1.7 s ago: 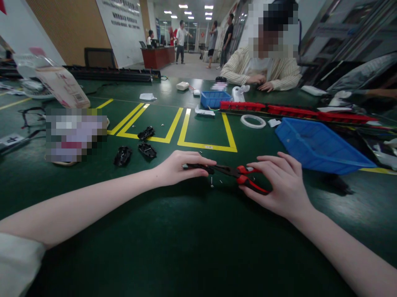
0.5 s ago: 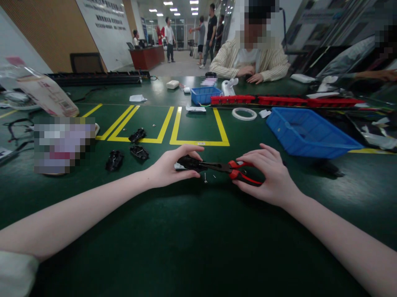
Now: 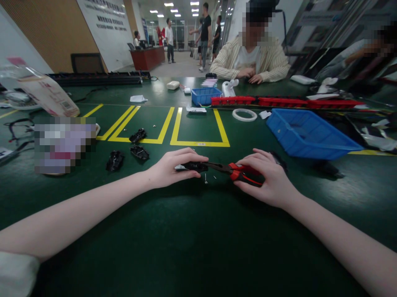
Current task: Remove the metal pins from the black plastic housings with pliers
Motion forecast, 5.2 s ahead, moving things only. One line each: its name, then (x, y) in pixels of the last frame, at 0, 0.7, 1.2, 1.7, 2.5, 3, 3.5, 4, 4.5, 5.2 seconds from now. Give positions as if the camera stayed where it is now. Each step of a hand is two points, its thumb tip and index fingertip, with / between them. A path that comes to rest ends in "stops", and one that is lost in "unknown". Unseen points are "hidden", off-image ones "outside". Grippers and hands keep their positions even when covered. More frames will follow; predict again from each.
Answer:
red-handled needle-nose pliers: (233, 172) (232, 171) (233, 171) (233, 170) (234, 167) (240, 168) (237, 172) (237, 173) (240, 169) (238, 173)
black plastic housing: (192, 167) (192, 167) (192, 168) (192, 166) (192, 166) (201, 176) (199, 172) (200, 172) (200, 174) (196, 169)
left hand: (198, 174)/(208, 160) (197, 174)/(209, 162) (197, 174)/(208, 162) (197, 172)/(208, 160) (200, 173)/(207, 162) (208, 184)/(219, 159) (207, 182)/(215, 153) (208, 182)/(217, 158) (208, 183)/(215, 158) (205, 177)/(204, 167)
right hand: (235, 181)/(236, 168) (235, 181)/(236, 168) (236, 180)/(239, 164) (236, 178)/(240, 161) (236, 172)/(237, 161) (240, 170)/(239, 164) (239, 174)/(237, 168) (241, 174)/(239, 170) (242, 169)/(242, 165) (239, 175)/(239, 171)

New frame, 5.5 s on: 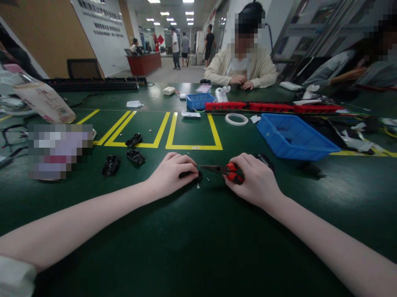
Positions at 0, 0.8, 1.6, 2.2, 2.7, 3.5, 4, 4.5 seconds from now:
red-handled needle-nose pliers: (228, 172) (228, 164) (211, 170) (203, 175) (214, 182) (210, 165) (203, 156) (207, 157)
black plastic housing: (191, 174) (187, 167) stops
left hand: (196, 175)/(197, 174) (194, 167)/(191, 164) (219, 182)/(222, 182) (213, 184)/(220, 176) (221, 192)/(218, 190) (221, 173)/(214, 144) (210, 163)/(204, 143) (212, 173)/(208, 158)
right hand: (227, 176)/(230, 167) (234, 170)/(225, 160) (220, 186)/(213, 165) (205, 197)/(207, 159) (212, 189)/(212, 159) (216, 176)/(212, 146) (206, 168)/(206, 145) unknown

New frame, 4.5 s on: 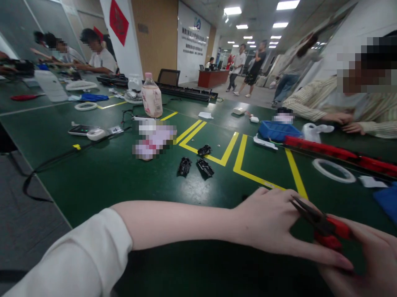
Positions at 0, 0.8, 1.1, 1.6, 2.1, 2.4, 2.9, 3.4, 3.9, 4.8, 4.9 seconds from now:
red-handled needle-nose pliers: (328, 229) (300, 225) (302, 231) (291, 227) (289, 229) (289, 229) (295, 232) (296, 235) (298, 226) (293, 222) (295, 221)
black plastic housing: (247, 197) (245, 209) (244, 211) (243, 214) (243, 214) (243, 216) (247, 216) (249, 218) (252, 221) (245, 206) (245, 207)
left hand: (342, 261)/(323, 228) (255, 218)/(250, 207) (257, 221)/(246, 210) (259, 228)/(248, 213) (261, 238)/(251, 211) (264, 237)/(253, 217) (267, 242)/(255, 226) (266, 242)/(273, 230) (262, 240)/(275, 231) (256, 223)/(262, 206) (259, 224)/(257, 205)

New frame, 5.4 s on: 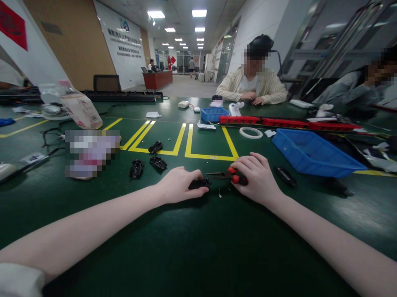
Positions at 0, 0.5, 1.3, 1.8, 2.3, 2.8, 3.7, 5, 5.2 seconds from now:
left hand: (209, 189)/(200, 182) (208, 188)/(198, 185) (208, 194)/(193, 189) (209, 194)/(194, 186) (209, 192)/(196, 186) (208, 190)/(205, 182) (207, 193)/(210, 187) (209, 197)/(204, 187) (210, 196)/(204, 186)
right hand: (234, 177)/(230, 169) (233, 178)/(229, 170) (231, 181)/(227, 173) (232, 182)/(229, 176) (232, 183)/(229, 176) (234, 183)/(231, 177) (234, 184)/(231, 179) (233, 183)/(229, 177) (233, 183)/(229, 177)

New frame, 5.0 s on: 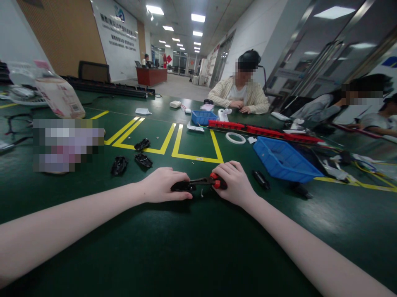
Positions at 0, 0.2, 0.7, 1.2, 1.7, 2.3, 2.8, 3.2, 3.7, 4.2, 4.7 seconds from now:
left hand: (191, 195)/(187, 186) (192, 195)/(188, 185) (189, 194)/(191, 186) (189, 194)/(191, 185) (191, 192)/(190, 186) (191, 195)/(190, 186) (191, 193)/(191, 178) (192, 192)/(191, 181) stops

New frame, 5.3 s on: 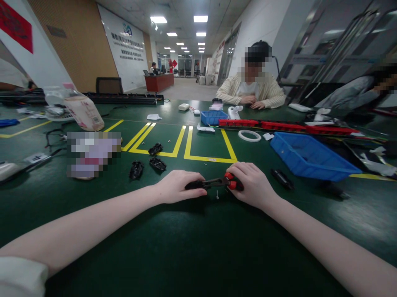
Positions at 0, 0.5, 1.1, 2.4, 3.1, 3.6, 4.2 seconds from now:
red-handled needle-nose pliers: (228, 181) (230, 173) stops
black plastic housing: (196, 186) (198, 188) (198, 191) (203, 186) (194, 181) (193, 171) (198, 183)
left hand: (206, 193)/(204, 186) (206, 197)/(212, 182) (203, 202)/(210, 173) (202, 188)/(207, 180) (195, 178)/(203, 176) (195, 170)/(196, 165) (201, 176)/(203, 177)
right hand: (231, 183)/(227, 174) (231, 176)/(230, 170) (222, 179)/(228, 169) (215, 192)/(209, 184) (213, 195)/(209, 189) (212, 185)/(209, 188) (214, 189)/(207, 190)

